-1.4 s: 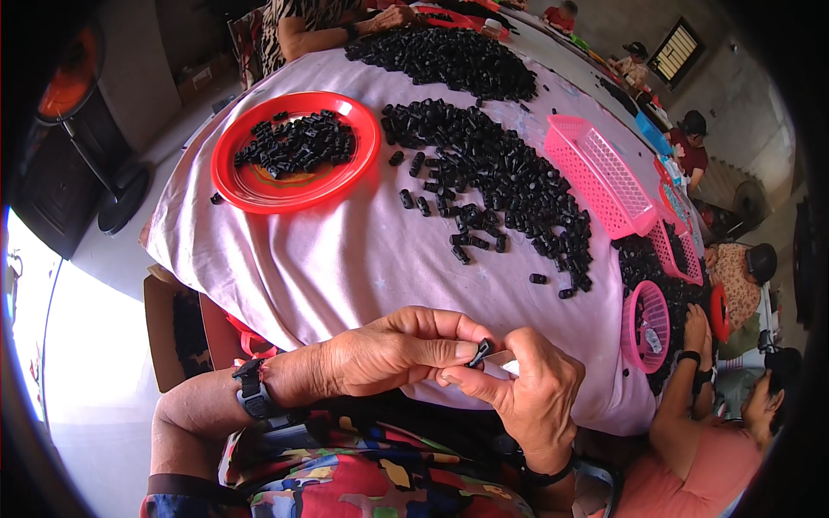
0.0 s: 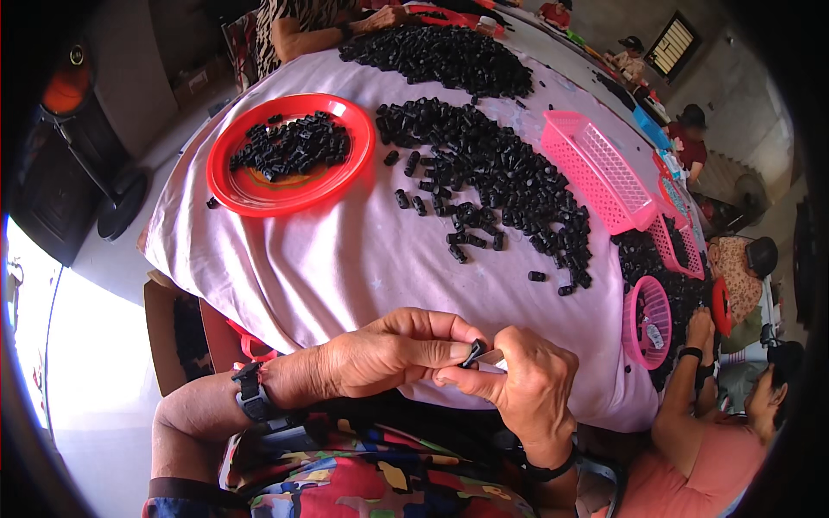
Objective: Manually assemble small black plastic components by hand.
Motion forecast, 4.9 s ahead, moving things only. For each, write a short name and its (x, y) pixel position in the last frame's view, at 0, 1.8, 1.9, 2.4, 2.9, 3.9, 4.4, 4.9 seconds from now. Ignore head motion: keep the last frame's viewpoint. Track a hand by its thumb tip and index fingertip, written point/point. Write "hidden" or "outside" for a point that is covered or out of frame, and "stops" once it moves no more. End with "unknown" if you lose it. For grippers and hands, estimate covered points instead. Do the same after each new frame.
small white-handled trimming knife: (495, 359) (500, 365) (498, 363) (496, 361) (503, 369) (518, 387) (540, 374) (535, 372)
right hand: (438, 376)/(506, 365) (444, 379)/(509, 370) (442, 379)/(507, 368) (439, 379)/(509, 369) (443, 383)/(506, 361) (471, 377)/(482, 339) (489, 364)/(500, 340) (486, 360)/(493, 337)

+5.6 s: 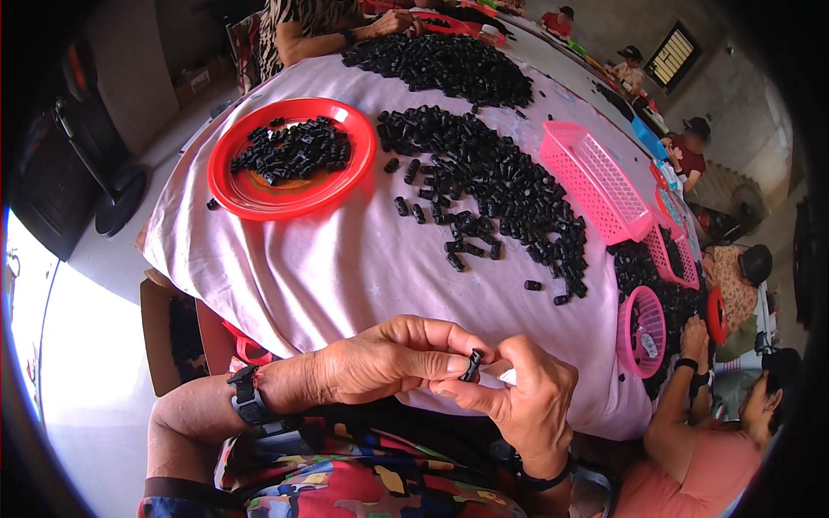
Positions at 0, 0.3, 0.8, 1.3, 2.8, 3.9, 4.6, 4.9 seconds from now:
small white-handled trimming knife: (503, 372) (500, 372) (497, 371) (496, 371) (501, 379) (495, 378) (519, 400) (528, 390)
right hand: (442, 387)/(502, 371) (439, 388)/(504, 372) (439, 386)/(506, 377) (439, 386)/(504, 377) (441, 394)/(509, 383) (435, 391)/(504, 381) (465, 383)/(482, 352) (483, 375)/(484, 351)

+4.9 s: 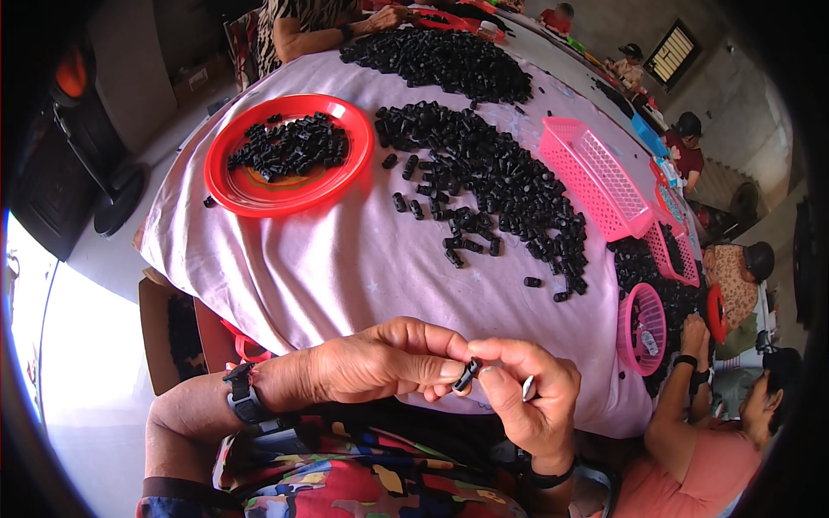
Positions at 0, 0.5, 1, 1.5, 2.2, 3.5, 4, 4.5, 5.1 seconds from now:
small black plastic component: (466, 376) (477, 366) (478, 360) (471, 357) (467, 360) (468, 366) (462, 364) (473, 345) (471, 362)
small white-handled trimming knife: (528, 388) (524, 387) (536, 386) (522, 394) (508, 382) (491, 374) (515, 401) (522, 385) (502, 372)
left hand: (455, 372)/(480, 367) (464, 377)/(485, 371) (455, 355)/(477, 350) (455, 349)/(482, 342) (458, 350)/(487, 343) (463, 359)/(489, 352) (458, 350)/(475, 348) (457, 347)/(480, 337) (462, 360)/(484, 354)
right hand: (482, 373)/(483, 349) (483, 371)/(482, 353) (485, 371)/(496, 357) (466, 374)/(490, 361) (448, 385)/(494, 370) (432, 389)/(498, 377) (468, 380)/(481, 345) (473, 365)/(493, 348) (442, 385)/(495, 366)

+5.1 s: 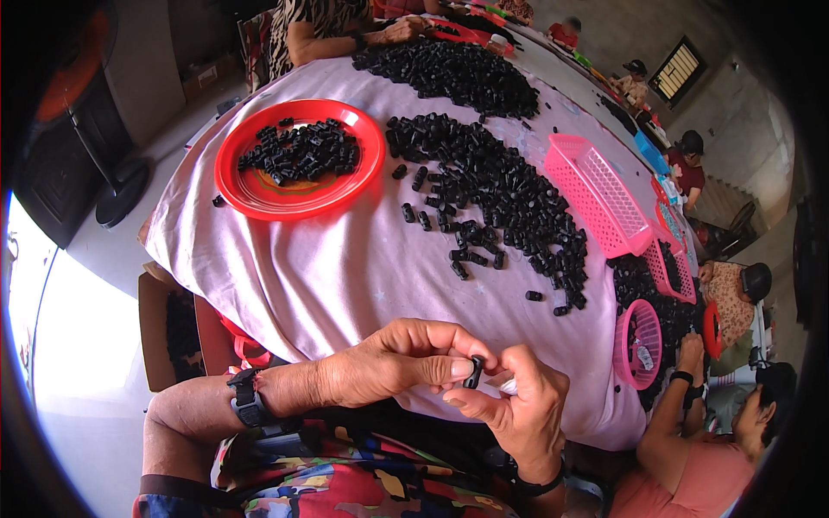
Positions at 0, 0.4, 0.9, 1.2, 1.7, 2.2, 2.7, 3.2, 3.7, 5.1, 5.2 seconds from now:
small white-handled trimming knife: (504, 382) (500, 381) (498, 381) (494, 381) (496, 383) (517, 405) (523, 405) (521, 409) (519, 410) (525, 328) (525, 329)
left hand: (466, 369)/(487, 364) (467, 374)/(489, 363) (468, 375)/(489, 364) (467, 372)/(488, 363) (469, 369)/(490, 362) (462, 362)/(483, 354) (466, 383)/(494, 361) (462, 385)/(496, 357) (466, 387)/(496, 358) (461, 274)/(473, 259) (459, 277)/(471, 263)
right hand: (446, 392)/(497, 376) (443, 396)/(497, 377) (438, 398)/(498, 379) (439, 395)/(498, 383) (439, 396)/(500, 384) (462, 387)/(489, 343) (469, 387)/(496, 351) (467, 391)/(498, 353) (467, 388)/(497, 354) (507, 310)/(505, 311) (506, 310)/(504, 312)

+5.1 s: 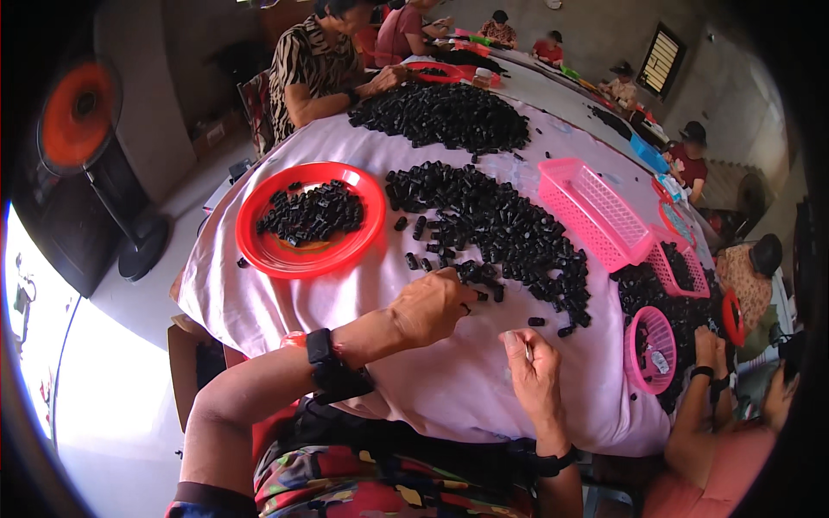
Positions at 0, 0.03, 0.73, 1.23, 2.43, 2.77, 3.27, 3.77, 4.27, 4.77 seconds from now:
small black plastic component: (465, 308) (467, 307) (459, 353) (462, 377) (471, 388) (470, 388) (471, 390) (468, 391) (467, 388) (466, 379)
small white-handled trimming knife: (528, 352) (528, 352) (506, 381) (500, 397) (495, 393) (495, 392) (495, 393) (500, 399) (506, 401) (497, 402)
left hand: (464, 309)/(475, 295) (464, 313)/(474, 298) (452, 349)/(469, 346) (453, 376)/(476, 364) (464, 388)/(486, 377) (464, 385)/(486, 374) (462, 387)/(480, 377) (458, 389)/(477, 382) (458, 377)/(472, 374) (457, 373)/(471, 370)
right hand: (509, 337)/(509, 339) (508, 338)/(509, 340) (496, 366)/(500, 372) (464, 399)/(484, 378) (448, 407)/(499, 397) (447, 406)/(500, 396) (447, 408)/(508, 402) (449, 412)/(500, 391) (473, 401)/(482, 376) (461, 405)/(481, 392)

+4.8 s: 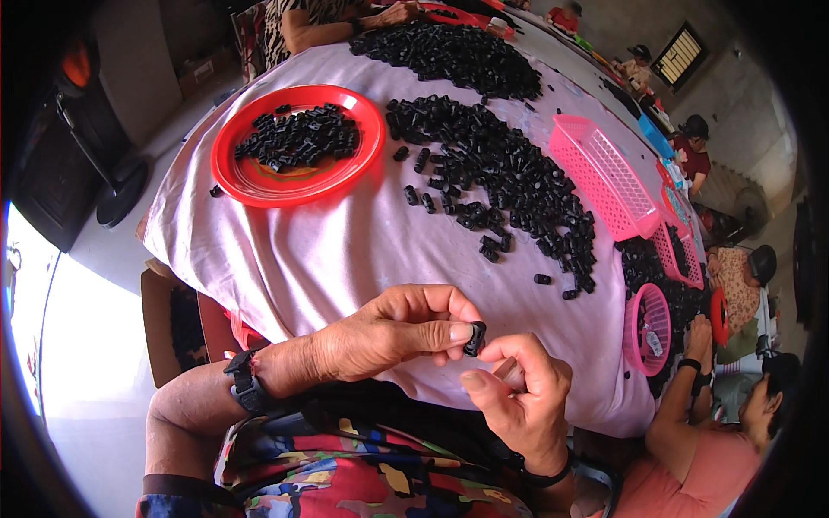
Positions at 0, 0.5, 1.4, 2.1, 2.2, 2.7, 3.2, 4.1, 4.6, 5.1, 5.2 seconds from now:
small black plastic component: (474, 339) (469, 335) (476, 350) (476, 352) (475, 352) (475, 353) (475, 353) (477, 357) (474, 356) (475, 346) (475, 343)
left hand: (465, 331)/(479, 329) (463, 322)/(490, 319) (462, 345)/(493, 335) (466, 350)/(494, 339) (466, 350)/(494, 339) (466, 350)/(492, 342) (466, 349)/(490, 343) (469, 354)/(495, 347) (467, 356)/(491, 347) (463, 343)/(486, 333) (460, 336)/(483, 328)
right hand: (467, 371)/(490, 357) (472, 357)/(487, 352) (447, 374)/(501, 361) (446, 376)/(505, 366) (445, 376)/(504, 366) (445, 374)/(505, 367) (447, 370)/(506, 366) (444, 377)/(506, 370) (443, 375)/(506, 371) (458, 365)/(497, 356) (460, 363)/(491, 348)

